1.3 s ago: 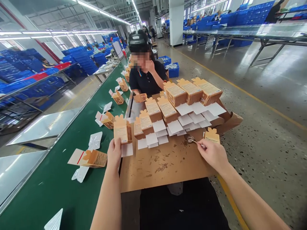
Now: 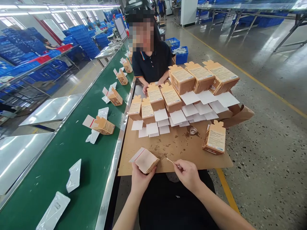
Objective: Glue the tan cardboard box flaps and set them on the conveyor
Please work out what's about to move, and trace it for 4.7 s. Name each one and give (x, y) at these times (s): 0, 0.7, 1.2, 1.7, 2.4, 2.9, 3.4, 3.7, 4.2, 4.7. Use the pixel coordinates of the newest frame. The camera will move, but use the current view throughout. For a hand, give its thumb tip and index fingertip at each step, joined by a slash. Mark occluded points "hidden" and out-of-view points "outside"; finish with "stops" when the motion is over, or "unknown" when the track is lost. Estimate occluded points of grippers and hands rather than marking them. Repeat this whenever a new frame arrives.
cotton swab: (171, 162) (181, 160) (189, 145) (197, 132) (189, 139) (164, 165) (171, 166) (177, 162) (183, 160) (192, 150)
tan cardboard box: (145, 160) (88, 167) (101, 129) stops
tan cardboard box: (135, 109) (135, 109) (135, 109) (123, 114) (139, 152) (140, 153) (146, 158) (113, 158) (86, 159) (86, 159)
left hand: (153, 166)/(140, 158) (109, 161)/(87, 167) (116, 127)/(116, 127) (125, 118)/(127, 119) (146, 159)/(139, 153) (149, 160)/(139, 154) (153, 163)/(140, 161) (125, 160)/(109, 163) (108, 170)/(85, 182) (136, 111)/(136, 115)
right hand: (176, 163)/(174, 170) (184, 161)/(183, 168) unknown

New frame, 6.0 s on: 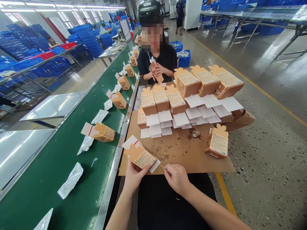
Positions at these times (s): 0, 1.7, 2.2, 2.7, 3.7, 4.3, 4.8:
cotton swab: (162, 167) hidden (194, 151) (198, 133) (170, 164) (179, 166) (186, 161)
tan cardboard box: (141, 155) (113, 100) stops
tan cardboard box: (148, 101) (137, 105) (134, 119) (128, 142) (145, 157) (116, 159) (97, 141)
left hand: (149, 164)/(139, 156) (137, 124)/(134, 126) unknown

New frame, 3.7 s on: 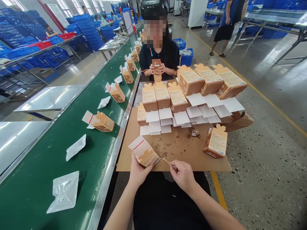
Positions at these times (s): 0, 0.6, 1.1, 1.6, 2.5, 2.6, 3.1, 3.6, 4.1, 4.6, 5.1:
cotton swab: (167, 162) (176, 164) (184, 160) (189, 159) (197, 134) (197, 133) (165, 166) (173, 163) (177, 164) (180, 160) (184, 159)
tan cardboard box: (144, 153) (115, 154) (96, 135) stops
tan cardboard box: hidden hidden (140, 104) (141, 101) (142, 151) (143, 150) (144, 151) (151, 157) (135, 155) (100, 118) (100, 118)
left hand: (154, 161)/(143, 152) (126, 157)/(109, 159) unknown
right hand: (172, 163)/(170, 170) (179, 166)/(180, 175) (188, 164)/(188, 170) (193, 163)/(192, 170) (200, 135)/(199, 139) (201, 134)/(200, 139) (169, 165)/(169, 172) (176, 164)/(175, 172) (180, 166)/(180, 174) (184, 162)/(184, 170) (188, 162)/(186, 168)

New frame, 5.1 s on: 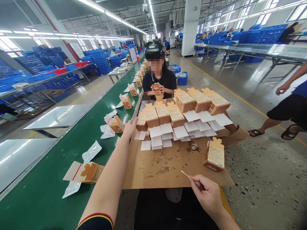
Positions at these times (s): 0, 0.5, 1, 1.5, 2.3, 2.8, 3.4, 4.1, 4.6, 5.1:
cotton swab: (186, 174) (198, 148) (199, 146) (162, 186) (166, 188) (169, 189) (181, 182) (172, 185) (189, 185) (192, 183)
tan cardboard box: (142, 120) (125, 144) (122, 156) (130, 171) (122, 179) (121, 149) (119, 115) stops
tan cardboard box: (152, 116) (152, 116) (152, 116) (152, 116) (152, 116) (152, 116) (150, 160) (151, 165) (137, 168) (143, 176)
left hand: (137, 117)/(135, 121) (122, 148)/(123, 148) (126, 159)/(124, 157) (138, 174)/(127, 170) (133, 183)/(119, 180) unknown
right hand: (190, 177)/(189, 184) (202, 151)/(203, 157) (203, 149)/(204, 155) (164, 187)/(164, 195) (170, 187)/(171, 199) (173, 189)/(176, 201) (185, 183)/(185, 193) (178, 187)/(179, 197) (192, 188)/(193, 196) (196, 186)/(195, 193)

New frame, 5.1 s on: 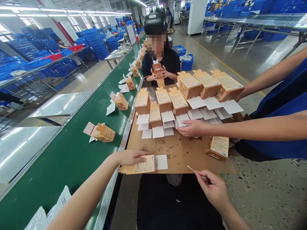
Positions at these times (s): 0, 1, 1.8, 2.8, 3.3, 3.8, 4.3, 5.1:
cotton swab: (192, 169) (189, 169) (157, 169) (175, 168) (178, 168) (185, 165) (187, 167) (192, 164)
tan cardboard box: (144, 164) (140, 153) (134, 155) (134, 154) (92, 158) (116, 115) stops
tan cardboard box: hidden hidden hidden (153, 95) (153, 95) (153, 95) (150, 98) (142, 129)
left hand: (145, 160)/(152, 156) (136, 156)/(137, 155) (143, 160)/(132, 156) (143, 159)/(130, 157) (110, 162)/(88, 166) (127, 108)/(123, 104) (158, 101)/(155, 101) unknown
right hand: (196, 172)/(195, 178) (193, 171)/(195, 179) (159, 169)/(161, 178) (179, 170)/(181, 180) (182, 169)/(184, 178) (189, 168)/(190, 176) (190, 169)/(191, 176) (197, 166)/(195, 173)

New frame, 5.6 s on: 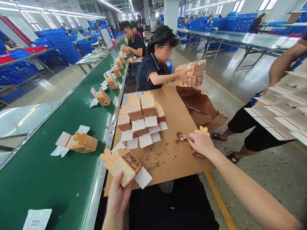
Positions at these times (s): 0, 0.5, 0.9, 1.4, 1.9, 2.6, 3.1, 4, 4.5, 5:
cotton swab: (186, 137) (186, 136) (155, 177) (164, 170) (169, 172) (172, 165) (177, 164) (155, 169) (162, 165) (167, 170)
tan cardboard box: (123, 165) (127, 166) (127, 166) (136, 171) (140, 171) (112, 168) (69, 163) stops
tan cardboard box: (124, 118) (124, 118) (124, 118) (124, 118) (124, 118) (124, 118) (124, 118) (133, 159) (138, 161) (135, 162)
left hand: (122, 167)/(123, 159) (131, 170)/(127, 165) (134, 169)/(125, 166) (143, 174)/(125, 170) (147, 173)/(133, 171) unknown
right hand: (189, 138)/(190, 142) (189, 137)/(190, 141) (158, 178)/(158, 186) (168, 171)/(167, 179) (172, 173)/(173, 182) (176, 167)/(178, 175) (181, 167)/(181, 173) (158, 169)/(158, 177) (164, 166)/(164, 173) (169, 171)/(171, 180)

